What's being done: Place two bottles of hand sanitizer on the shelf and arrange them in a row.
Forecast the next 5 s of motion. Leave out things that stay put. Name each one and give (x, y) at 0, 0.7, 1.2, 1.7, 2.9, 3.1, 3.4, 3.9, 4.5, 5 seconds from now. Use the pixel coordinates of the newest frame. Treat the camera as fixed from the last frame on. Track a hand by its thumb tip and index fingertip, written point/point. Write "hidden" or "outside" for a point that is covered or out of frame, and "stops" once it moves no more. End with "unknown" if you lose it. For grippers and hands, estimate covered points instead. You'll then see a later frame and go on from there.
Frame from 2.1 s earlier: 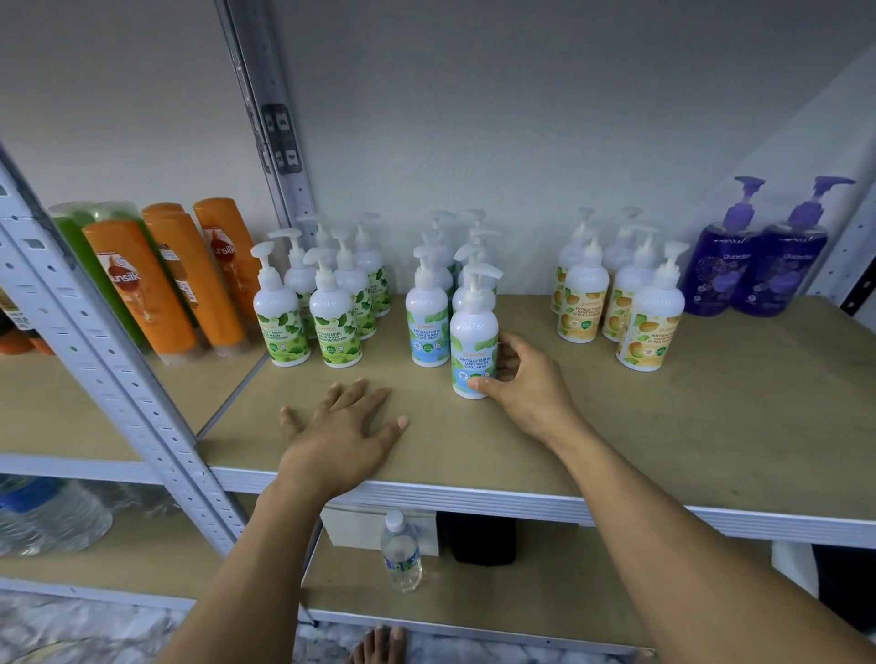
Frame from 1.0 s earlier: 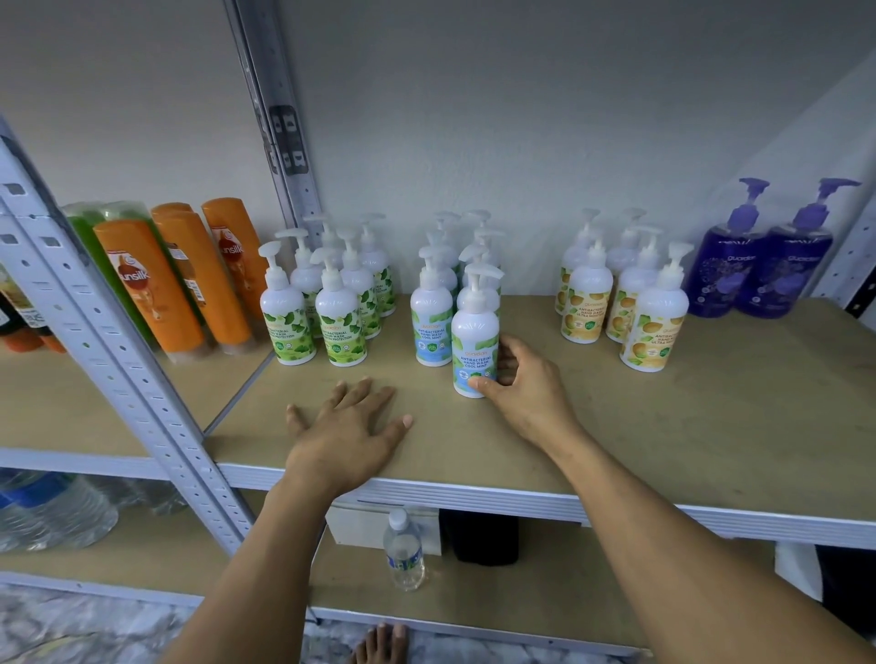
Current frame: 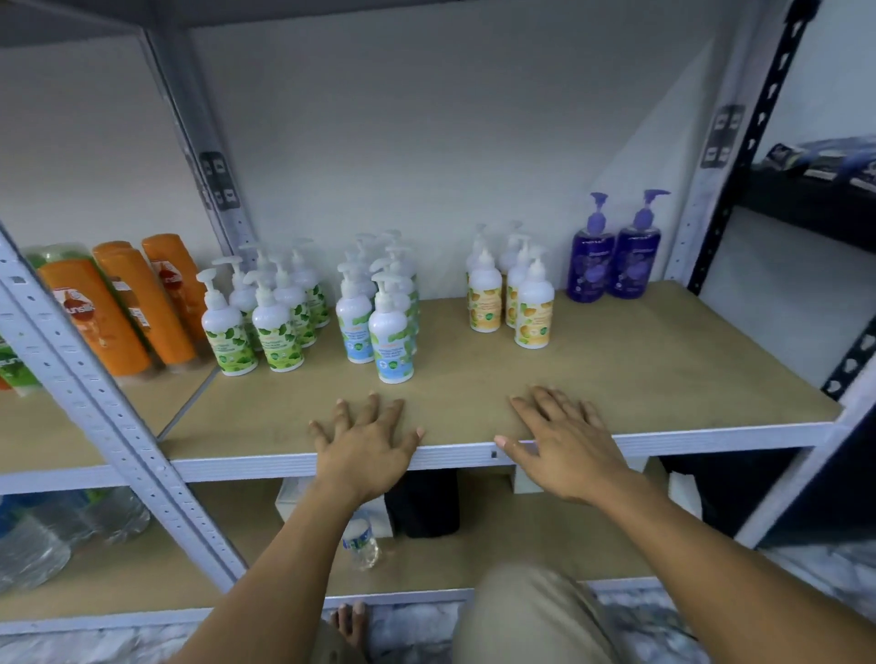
white pump bottle with orange label: hidden outside outside outside (701, 495) (654, 450) (575, 384) (543, 361) (527, 347) (514, 350)
white pump bottle with orange label: hidden outside outside outside (808, 534) (744, 454) (690, 378) (675, 371) stops
left hand: (421, 425)/(399, 397) outside outside outside (707, 421)/(714, 409) (666, 352)/(665, 351) (579, 303)/(589, 296) (544, 283)/(546, 275) (532, 285)/(532, 268) (446, 407)/(435, 392)
right hand: (498, 434)/(513, 391) outside outside outside (853, 467)/(820, 434) (787, 377)/(758, 348) (717, 297)/(698, 279) (692, 322)/(683, 277) (587, 399)/(589, 362) (507, 394)/(531, 371)

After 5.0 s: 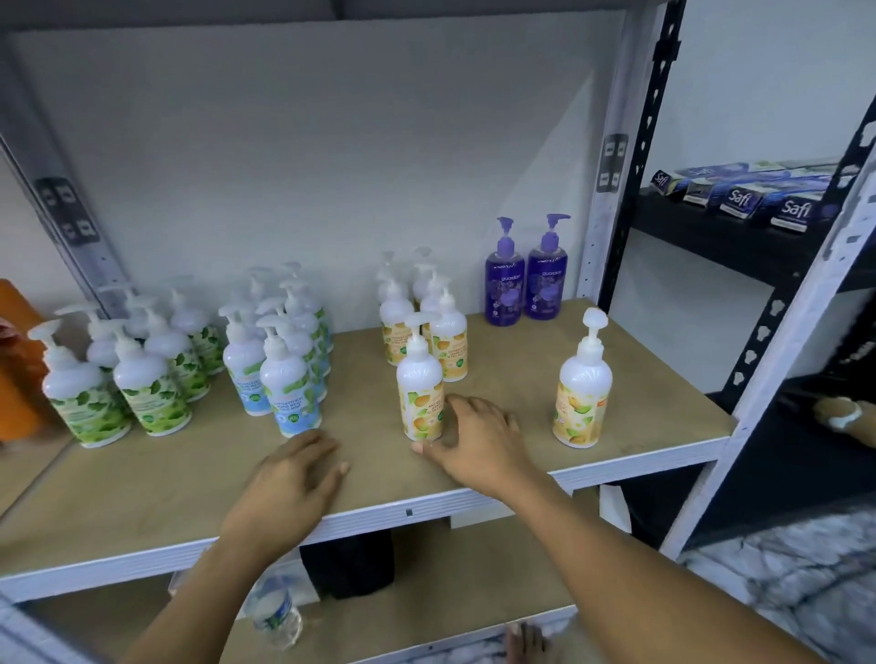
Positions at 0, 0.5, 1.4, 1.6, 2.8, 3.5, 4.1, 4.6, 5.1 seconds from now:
white pump bottle with orange label: (420, 392) (416, 385) (403, 355) stops
left hand: (347, 465)/(338, 445) (319, 463)/(304, 445) (289, 457)/(274, 438) (291, 456)/(271, 434) (290, 456)/(272, 434) (290, 456)/(272, 435) (289, 456)/(272, 435) (287, 456)/(270, 439) (294, 459)/(274, 446)
right hand: (414, 441)/(443, 410) (407, 415)/(425, 402) (391, 380)/(412, 366) (393, 381)/(414, 363) (398, 378)/(420, 367) (397, 378)/(418, 366) (396, 380)/(416, 363) (455, 441)/(478, 387) (585, 436)/(618, 411)

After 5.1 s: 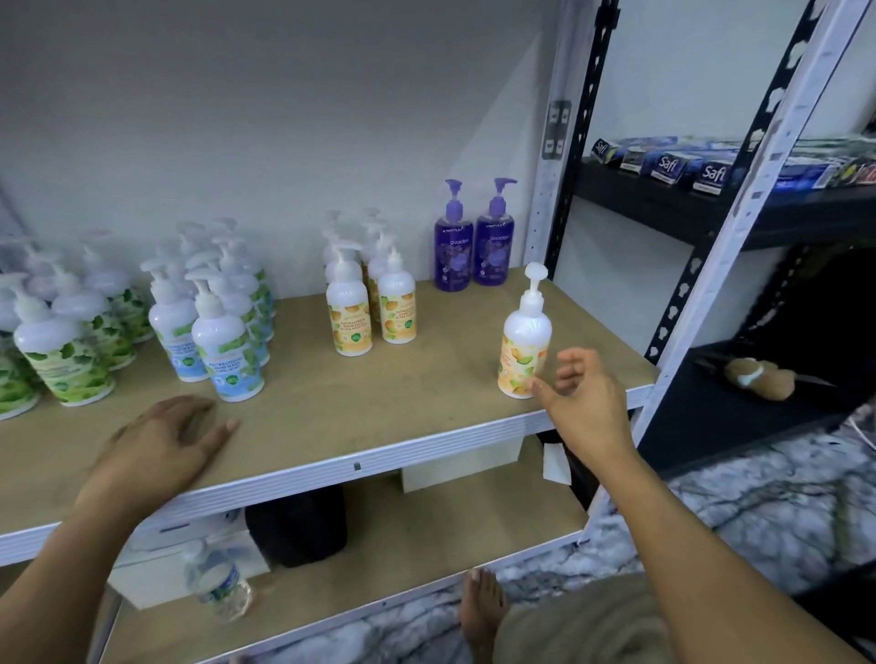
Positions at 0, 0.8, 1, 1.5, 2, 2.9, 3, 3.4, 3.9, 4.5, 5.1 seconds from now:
white pump bottle with orange label: (524, 349) (433, 325) (417, 321) stops
right hand: (527, 386)/(557, 361) (407, 350)/(448, 329) (391, 349)/(433, 325) (396, 352)/(426, 318) (387, 350)/(426, 321) (398, 356)/(423, 319) (397, 355)/(422, 322) (402, 358)/(422, 327) (403, 342)/(432, 315) (340, 349)/(363, 328) (350, 337)/(363, 326)

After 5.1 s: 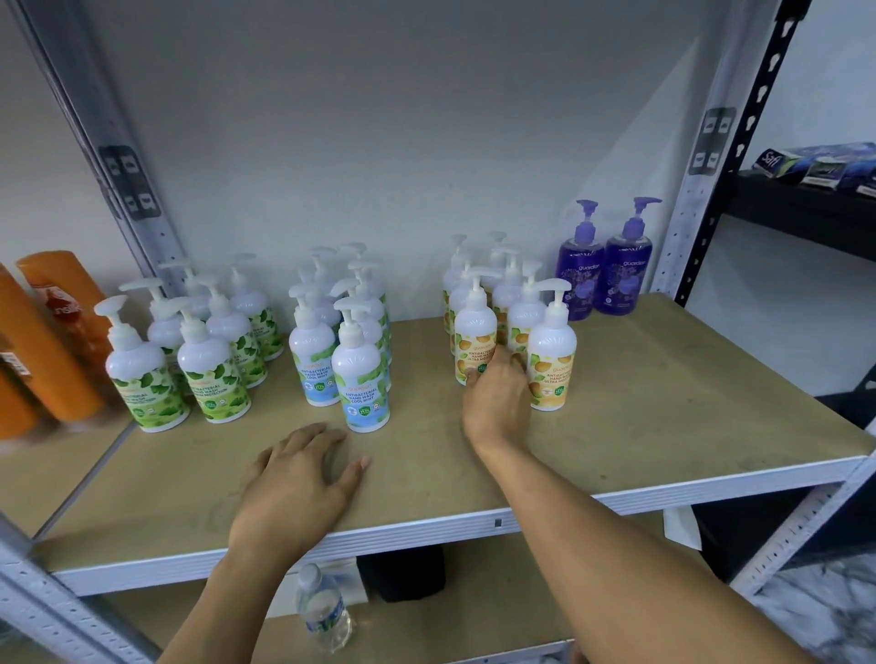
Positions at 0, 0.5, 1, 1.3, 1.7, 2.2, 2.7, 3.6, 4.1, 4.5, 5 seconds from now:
left hand: (360, 453)/(343, 430) (360, 453)/(343, 432) (362, 454)/(344, 436) (363, 453)/(344, 437) (363, 455)/(346, 437) (378, 461)/(344, 433) (613, 626)/(550, 524) outside outside outside outside
right hand: (478, 370)/(491, 358) (535, 378)/(550, 372) (533, 394)/(561, 359) (532, 393)/(565, 360) (534, 393)/(563, 358) (576, 438)/(593, 409) outside/(804, 622) outside outside outside outside

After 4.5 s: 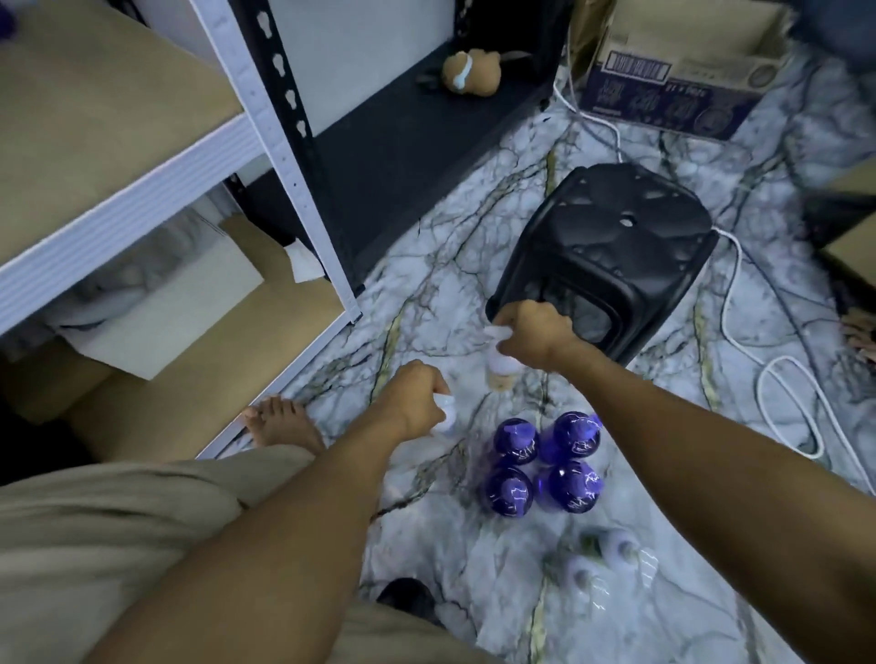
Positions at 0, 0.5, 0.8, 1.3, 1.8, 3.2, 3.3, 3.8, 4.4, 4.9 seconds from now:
white pump bottle with orange label: (504, 361) (351, 302) outside outside outside outside outside outside outside outside
white pump bottle with blue label: (441, 415) (230, 404) outside outside outside outside stops
left hand: (435, 409)/(440, 399) (212, 359)/(223, 323) outside unknown
right hand: (501, 346)/(495, 322) (314, 234)/(296, 208) outside outside outside outside outside outside outside outside

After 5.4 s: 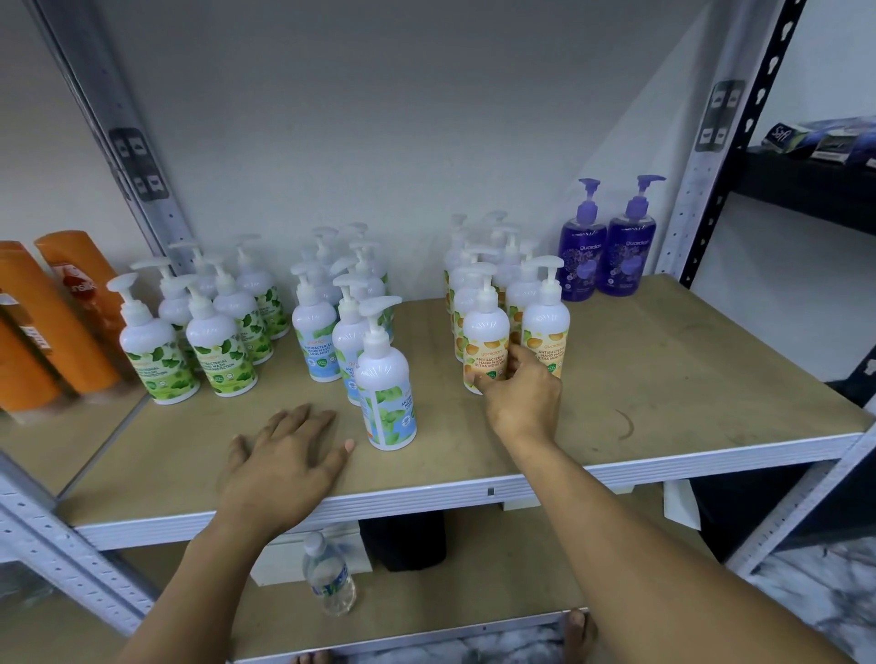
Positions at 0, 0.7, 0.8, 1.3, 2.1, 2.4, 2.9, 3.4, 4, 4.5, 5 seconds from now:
white pump bottle with blue label: (385, 394) (385, 394) (385, 394) (385, 394) (385, 394) (386, 392) (340, 400) (277, 386) (288, 379) (305, 369) (305, 367)
left hand: (348, 434)/(332, 406) (348, 434)/(331, 406) (348, 435)/(331, 406) (347, 435)/(331, 406) (348, 443)/(341, 416) (393, 426)/(363, 382) (360, 429)/(337, 393) (291, 416)/(274, 371) (325, 397)/(281, 374) (326, 394)/(288, 359) (330, 400)/(291, 371)
right hand: (469, 371)/(495, 354) (466, 369)/(496, 356) (467, 371)/(496, 358) (470, 373)/(496, 355) (416, 442)/(414, 390) (426, 428)/(419, 396) (414, 428)/(410, 400) (391, 423)/(394, 390) stops

